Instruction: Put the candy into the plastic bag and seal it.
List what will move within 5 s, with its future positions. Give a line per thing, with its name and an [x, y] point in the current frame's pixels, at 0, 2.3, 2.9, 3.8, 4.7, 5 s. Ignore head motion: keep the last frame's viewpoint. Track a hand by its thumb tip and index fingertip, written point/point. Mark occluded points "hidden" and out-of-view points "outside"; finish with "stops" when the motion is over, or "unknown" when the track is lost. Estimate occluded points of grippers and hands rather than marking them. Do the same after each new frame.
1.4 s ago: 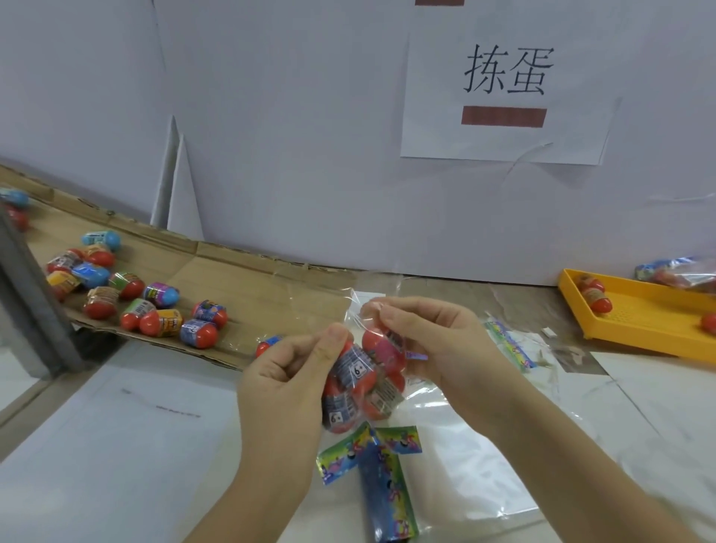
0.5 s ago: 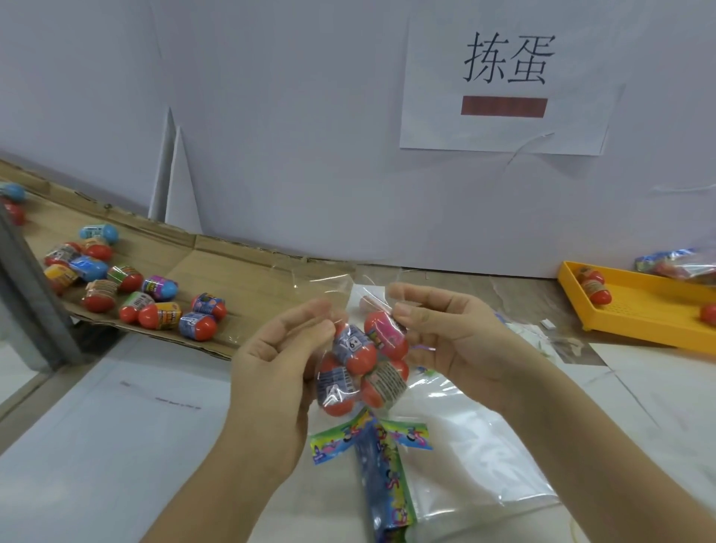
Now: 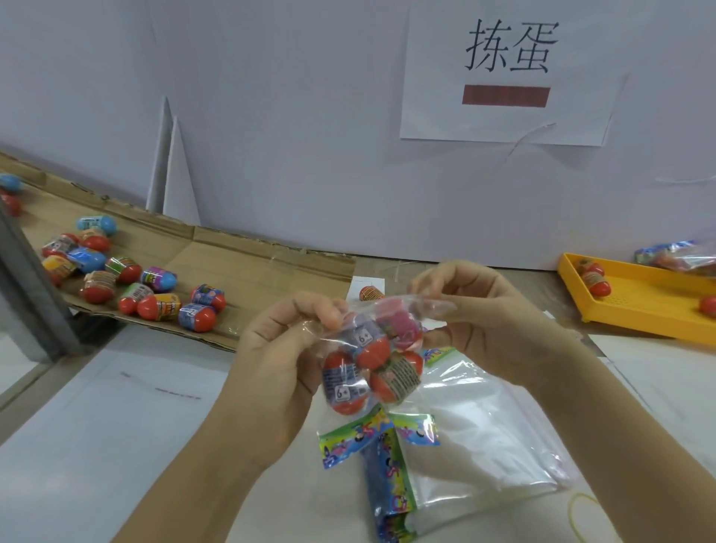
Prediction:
clear plastic bag with colorful header: hidden [465, 411] [464, 435] [411, 385] [340, 337] [354, 333]
left hand: [335, 331]/[334, 338] [447, 397]/[424, 350] [442, 361]/[426, 368] [356, 337]/[409, 394] [343, 318]/[342, 292] [369, 341]/[353, 291]
right hand: [423, 306]/[425, 302] [509, 368]/[511, 339] [497, 367]/[469, 348] [451, 320]/[427, 300] [431, 270]/[418, 254] [437, 273]/[418, 226]

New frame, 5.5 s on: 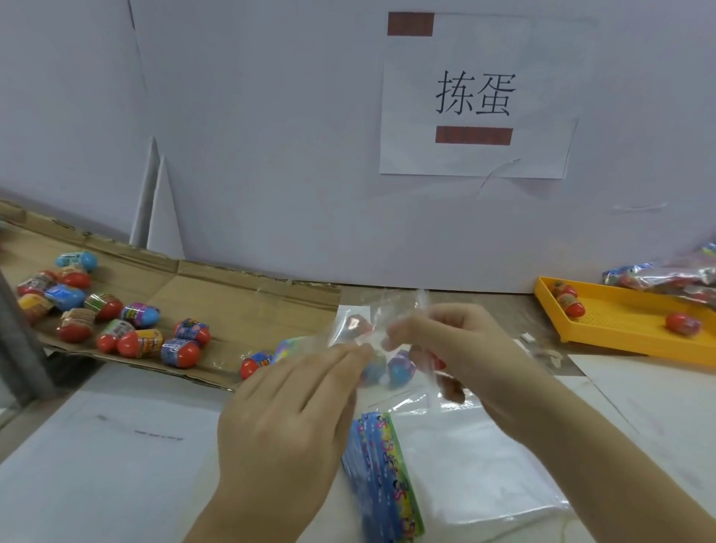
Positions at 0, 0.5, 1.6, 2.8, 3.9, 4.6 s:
clear plastic bag with colorful header: [375, 364] [373, 444] [364, 415] [312, 351] [368, 376] [317, 366]
red candy egg with tan cartoon label: [439, 363] hidden [370, 350] [323, 364] hidden [319, 390]
blue candy egg with purple label: [401, 367] [401, 367] hidden [402, 370] [349, 364] [305, 372]
blue candy egg with green-yellow label: [373, 368] [373, 368] [373, 368] [373, 368] hidden [387, 275]
left hand: [354, 372]/[363, 347] [427, 440]/[415, 429] [396, 396]/[387, 334] [345, 366]/[340, 330] [394, 398]/[392, 370] [307, 338]/[319, 325]
right hand: [374, 336]/[384, 362] [398, 382]/[409, 385] [372, 353]/[369, 335] [391, 372]/[373, 343] [387, 317]/[341, 329] [380, 283]/[376, 256]

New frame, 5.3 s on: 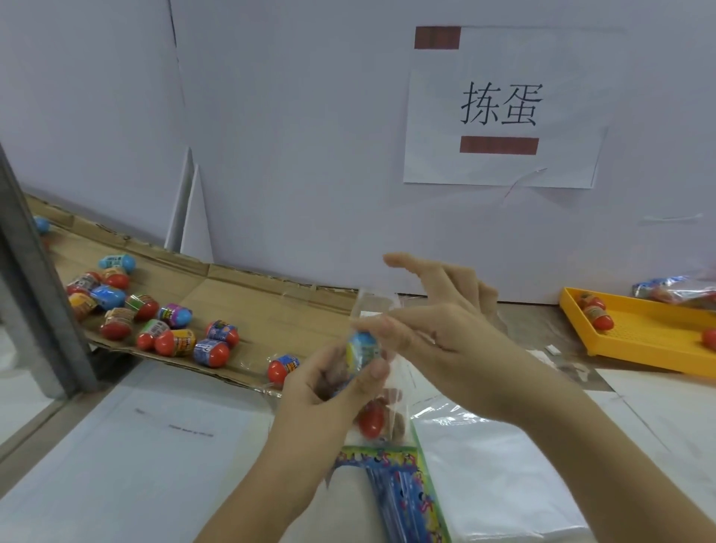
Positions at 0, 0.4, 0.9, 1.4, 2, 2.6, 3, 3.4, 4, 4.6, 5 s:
clear plastic bag with colorful header: [371, 392] [334, 367] [348, 369] [361, 373] [340, 365] [347, 379] [364, 399] [365, 393] [337, 388] [351, 384] [357, 380]
red candy egg with tan cartoon label: [379, 421] [347, 396] [347, 403] [359, 406] [359, 390] [370, 411] [369, 431] [365, 434] [350, 412] [370, 409] [376, 410]
blue candy egg with purple label: [324, 379] [319, 382] hidden hidden [323, 390] [327, 405] [323, 406] [320, 408] [315, 409] [328, 406] [334, 407]
blue candy egg with green-yellow label: [361, 353] [317, 333] [343, 345] [372, 353] [347, 354] [357, 374] [378, 395] [379, 395] [339, 378] [359, 370] [364, 371]
red candy egg with orange-brown label: [382, 332] [381, 332] [366, 291] [362, 309] [328, 340] [332, 357] [332, 381] [342, 372] [339, 364] [336, 358] [341, 356]
thin clear adhesive backing strip: hidden hidden hidden hidden hidden hidden [340, 298] [380, 302] [460, 336] hidden hidden
left hand: [387, 370]/[386, 344] [335, 339]/[341, 332] [359, 359]/[354, 325] [372, 359]/[373, 320] [318, 324]/[338, 301] [333, 338]/[334, 307] [387, 354]/[352, 293] [381, 354]/[370, 309] [320, 346]/[301, 314] [334, 337]/[338, 324] [339, 342]/[340, 318]
right hand: [365, 320]/[338, 332] [371, 336]/[369, 315] [352, 295]/[345, 276] [352, 303]/[347, 288] [333, 348]/[361, 241] [346, 306]/[370, 287] [353, 295]/[344, 293] [397, 288]/[395, 290] [500, 353]/[483, 345] [473, 318]/[465, 323] [385, 320]/[379, 309]

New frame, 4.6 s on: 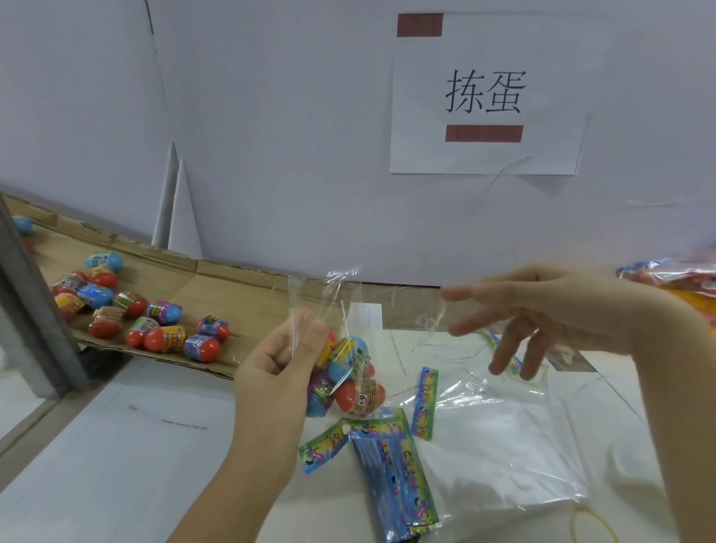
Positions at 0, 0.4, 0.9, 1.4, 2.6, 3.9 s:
clear plastic bag with colorful header: [339, 373] [344, 369] [331, 360] [343, 363] [379, 365] hidden
red candy egg with tan cartoon label: [358, 396] [363, 397] [361, 378] [373, 375] [403, 381] hidden
blue candy egg with purple label: [317, 395] [322, 395] [317, 380] [329, 379] [362, 389] hidden
blue candy egg with green-yellow label: [347, 359] [351, 360] [345, 344] [355, 341] [385, 347] hidden
red candy egg with orange-brown label: [324, 348] [329, 346] [310, 340] [319, 338] [352, 340] hidden
left hand: [321, 328]/[325, 315] [326, 333]/[327, 309] [285, 317]/[306, 313] [287, 320]/[310, 300] [365, 374]/[350, 349] [418, 447]/[446, 441]
right hand: [457, 305]/[451, 310] [370, 310]/[366, 299] [355, 308]/[351, 315] [369, 317]/[361, 304] [396, 331]/[385, 316] [453, 467]/[438, 441]

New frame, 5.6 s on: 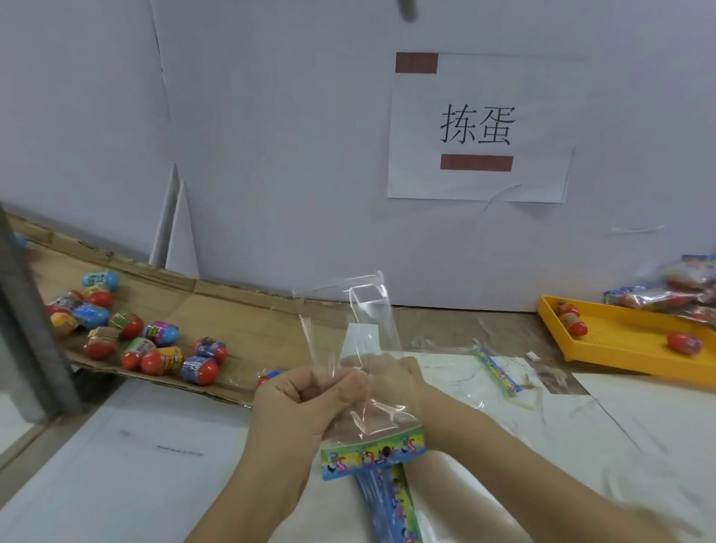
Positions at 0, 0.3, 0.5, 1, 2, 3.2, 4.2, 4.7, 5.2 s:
clear plastic bag with colorful header: [360, 378] [326, 387] [305, 377] [355, 386] [363, 412] [363, 432] [370, 417] [371, 425] [368, 424]
red candy egg with orange label: hidden [361, 353] [420, 318] [406, 347] [376, 336] [370, 360] [374, 398] [381, 440] [383, 439]
red candy egg with orange label: hidden hidden [418, 357] [409, 405] hidden [419, 411] [445, 358] [446, 341] [391, 348]
left hand: [368, 395]/[365, 383] [340, 377]/[343, 370] [321, 360]/[329, 356] [364, 398]/[356, 333] [371, 397]/[364, 367] [386, 403]/[360, 338] [371, 391]/[339, 331] [381, 407]/[355, 342] [385, 409]/[355, 337]
right hand: [339, 388]/[334, 366] [348, 377]/[356, 372] [391, 333]/[385, 330] [360, 345]/[371, 369] [369, 336]/[368, 321] [378, 329]/[373, 343] [448, 258]/[406, 292] [449, 306]/[442, 313] [385, 339]/[369, 336]

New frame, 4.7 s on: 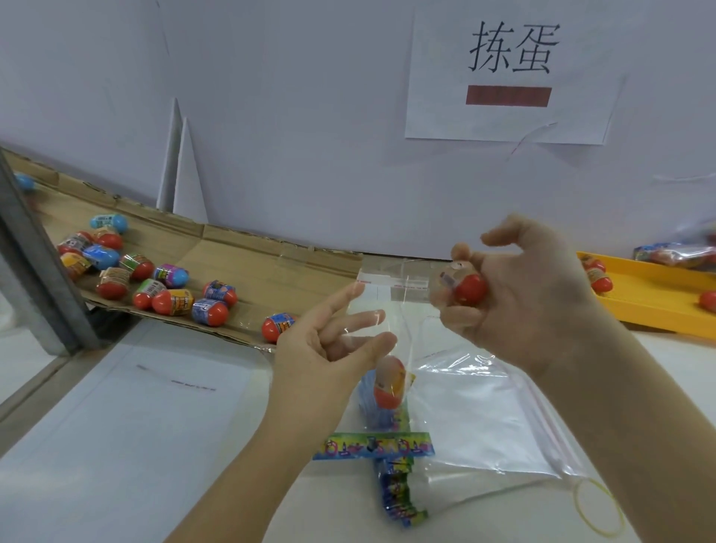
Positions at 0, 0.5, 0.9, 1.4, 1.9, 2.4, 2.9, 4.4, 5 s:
clear plastic bag with colorful header: [380, 367] [376, 365] [381, 369] [378, 373] [390, 354] [402, 369] [378, 354] [333, 310] [336, 313]
red candy egg with orange label: [389, 383] [391, 382] [392, 391] [390, 392] [385, 373] [402, 390] [368, 371] [318, 331] [323, 342]
red candy egg with orange label: [463, 283] [403, 290] [401, 308] [388, 322] [395, 308] [395, 320] [386, 319] [334, 301] [348, 314]
left hand: [391, 349]/[365, 285] [395, 352]/[366, 280] [391, 351]/[371, 282] [386, 344]/[362, 274] [376, 321]/[396, 291] [376, 335]/[388, 335] [383, 338]/[376, 297] [346, 299]/[308, 248] [381, 338]/[358, 294]
right hand: [470, 246]/[460, 255] [397, 279]/[380, 278] [393, 284]/[397, 283] [372, 302]/[387, 300] [394, 291]/[397, 263] [388, 299]/[385, 260] [386, 315]/[384, 283] [348, 255]/[339, 236] [337, 263]/[335, 246]

